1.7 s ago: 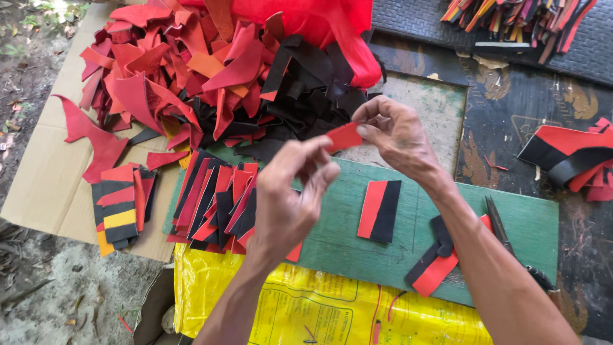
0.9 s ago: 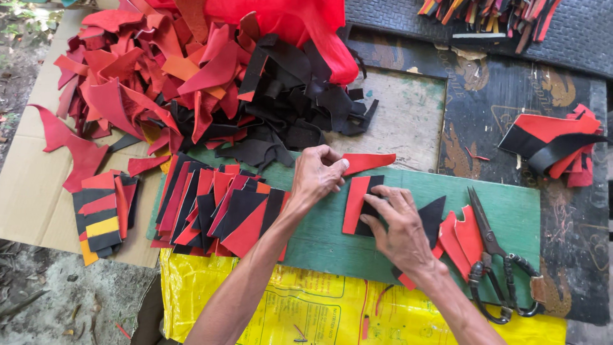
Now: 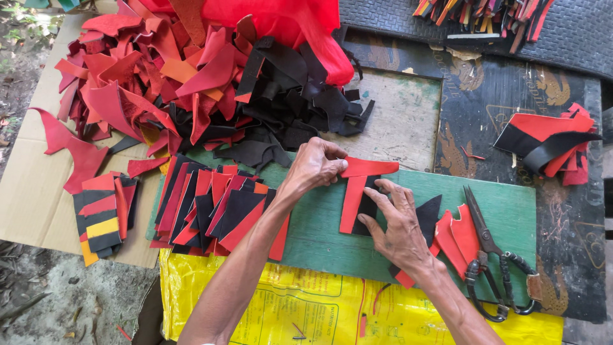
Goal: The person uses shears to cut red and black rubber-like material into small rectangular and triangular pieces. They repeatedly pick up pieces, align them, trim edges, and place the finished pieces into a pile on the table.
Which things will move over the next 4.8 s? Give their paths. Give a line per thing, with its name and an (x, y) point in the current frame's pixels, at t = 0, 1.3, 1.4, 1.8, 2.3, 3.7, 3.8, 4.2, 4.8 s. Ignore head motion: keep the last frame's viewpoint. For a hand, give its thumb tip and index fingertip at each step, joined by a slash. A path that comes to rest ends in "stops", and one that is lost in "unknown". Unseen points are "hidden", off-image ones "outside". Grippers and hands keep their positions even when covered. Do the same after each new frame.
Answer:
tapered red rubber strip: (369, 168) (342, 147) (333, 144) (338, 179) (347, 221) (358, 239) stops
black metal shears: (489, 247) (490, 253) (504, 263) (500, 294) (385, 313) (379, 302) (378, 304) (379, 306) (376, 312)
left hand: (343, 163)/(345, 156) (323, 157)/(317, 145) (315, 163)/(307, 145) (334, 208)/(334, 182) (346, 245)/(351, 201) (364, 265)/(359, 210) (364, 265)/(359, 211) (365, 266)/(360, 212) (361, 261)/(362, 211)
right hand: (362, 219)/(367, 189) (497, 297)/(515, 268) (507, 297)/(521, 269) (469, 341)/(469, 305) (369, 338)/(367, 322) (369, 317)/(370, 316) (371, 321)/(371, 319) (370, 322)/(371, 327) (366, 325)/(367, 334)

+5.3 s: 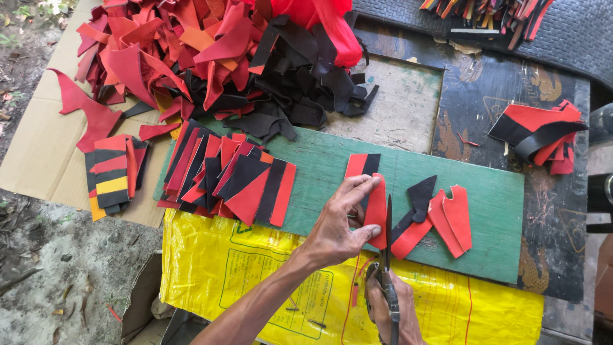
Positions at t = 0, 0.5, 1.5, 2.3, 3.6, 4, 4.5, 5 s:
tapered red rubber strip: (376, 211) (378, 213) (380, 218) (386, 233) (375, 142) (380, 142) (374, 144) (374, 144)
black metal shears: (385, 261) (385, 263) (381, 268) (392, 262) (448, 202) stops
left hand: (375, 232)/(379, 177) (377, 233)/(381, 179) (379, 231)/(383, 190) (384, 247)/(391, 197) (363, 130)/(371, 128) (362, 140)/(372, 134) (357, 140)/(360, 123) (158, 47)/(140, 17)
right hand: (371, 281)/(372, 284) (373, 282)/(372, 290) (360, 281)/(361, 290) (377, 277)/(373, 286) (365, 214)/(375, 183) (363, 206)/(369, 178) (361, 217)/(368, 185) (380, 195)/(386, 175)

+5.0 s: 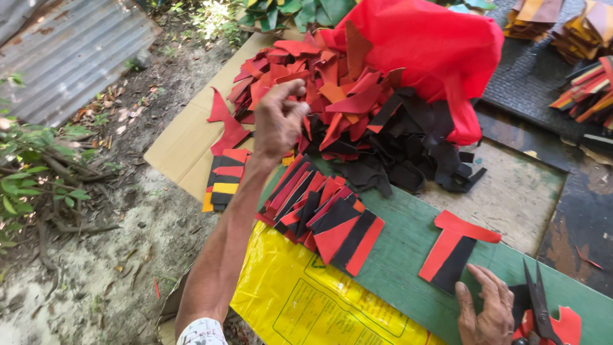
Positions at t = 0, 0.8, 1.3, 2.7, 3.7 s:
left hand: (305, 103)/(301, 80) (381, 148)/(386, 121) (404, 173)/(419, 170) (391, 169)/(417, 158) (395, 133)/(399, 124)
right hand: (459, 286)/(472, 268) (465, 291)/(477, 274) (462, 291)/(476, 274) (464, 293)/(475, 276) (469, 298)/(475, 278)

